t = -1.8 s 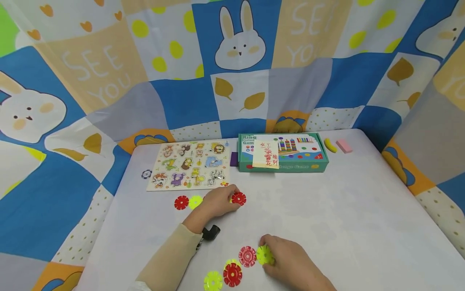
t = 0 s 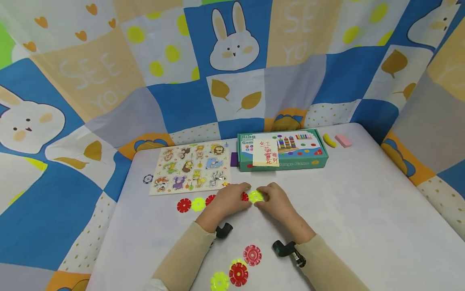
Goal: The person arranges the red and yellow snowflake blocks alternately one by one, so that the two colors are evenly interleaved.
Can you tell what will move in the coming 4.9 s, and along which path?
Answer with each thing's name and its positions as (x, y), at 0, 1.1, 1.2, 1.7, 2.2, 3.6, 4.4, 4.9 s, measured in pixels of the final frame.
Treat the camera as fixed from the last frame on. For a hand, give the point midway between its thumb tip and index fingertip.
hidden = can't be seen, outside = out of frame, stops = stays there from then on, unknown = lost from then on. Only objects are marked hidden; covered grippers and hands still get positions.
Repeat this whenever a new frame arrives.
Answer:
red snowflake block: (252, 255) (250, 254) (249, 254) (250, 256) (250, 259) (268, 202) (271, 195) (269, 197)
right hand: (258, 198) (252, 257) (251, 258) (250, 260) (249, 263) (267, 207) (272, 198) (273, 199)

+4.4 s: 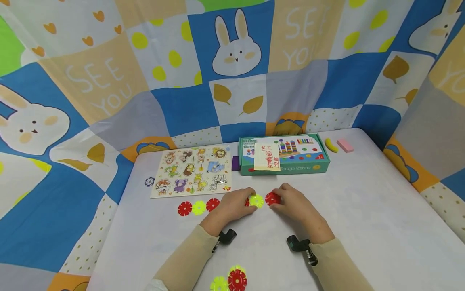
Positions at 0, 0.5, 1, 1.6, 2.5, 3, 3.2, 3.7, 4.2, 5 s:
red snowflake block: (237, 280) (237, 280) (237, 280) (237, 280) (272, 246) hidden hidden hidden hidden (297, 239)
yellow snowflake block: (237, 269) (237, 269) (237, 269) (237, 269) (256, 244) (272, 235) (272, 233) (269, 239) (261, 244) (267, 220)
left hand: (257, 202) (257, 202) (257, 202) (274, 202) stops
right hand: (273, 202) (274, 203) (277, 204) (272, 225) (236, 274) (270, 239) (273, 238) (270, 242) (264, 249) (267, 217)

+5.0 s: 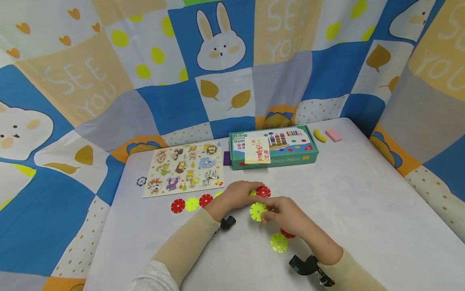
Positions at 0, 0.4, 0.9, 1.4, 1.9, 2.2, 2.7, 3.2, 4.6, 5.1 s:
yellow snowflake block: (258, 212) (279, 187) stops
left hand: (265, 194) (264, 193) (264, 193) (265, 193) (275, 188) (281, 191) stops
right hand: (259, 209) (281, 186) (281, 189) (280, 191) (282, 191) (290, 188) (287, 191) (286, 225) (285, 229) (285, 229)

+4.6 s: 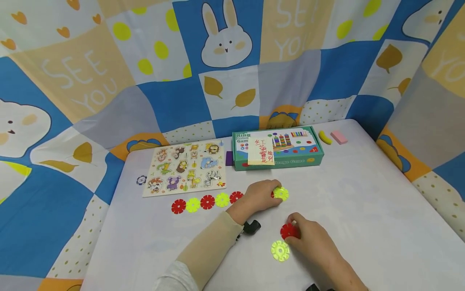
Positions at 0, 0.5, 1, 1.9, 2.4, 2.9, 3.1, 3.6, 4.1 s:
red snowflake block: (289, 232) (289, 233) (293, 212) (296, 190) stops
left hand: (283, 196) (283, 195) (283, 195) (284, 195) (286, 195) (300, 192) stops
right hand: (288, 234) (289, 234) (295, 212) (298, 190) (299, 193) (306, 193) (306, 193) (301, 221) (277, 255)

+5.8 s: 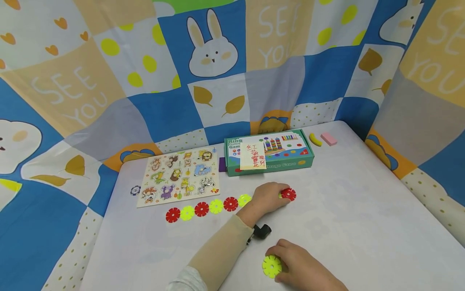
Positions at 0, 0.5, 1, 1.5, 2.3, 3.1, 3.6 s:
yellow snowflake block: (272, 266) (274, 255) (303, 194) (304, 190) stops
right hand: (271, 272) (274, 260) (305, 198) (305, 191) stops

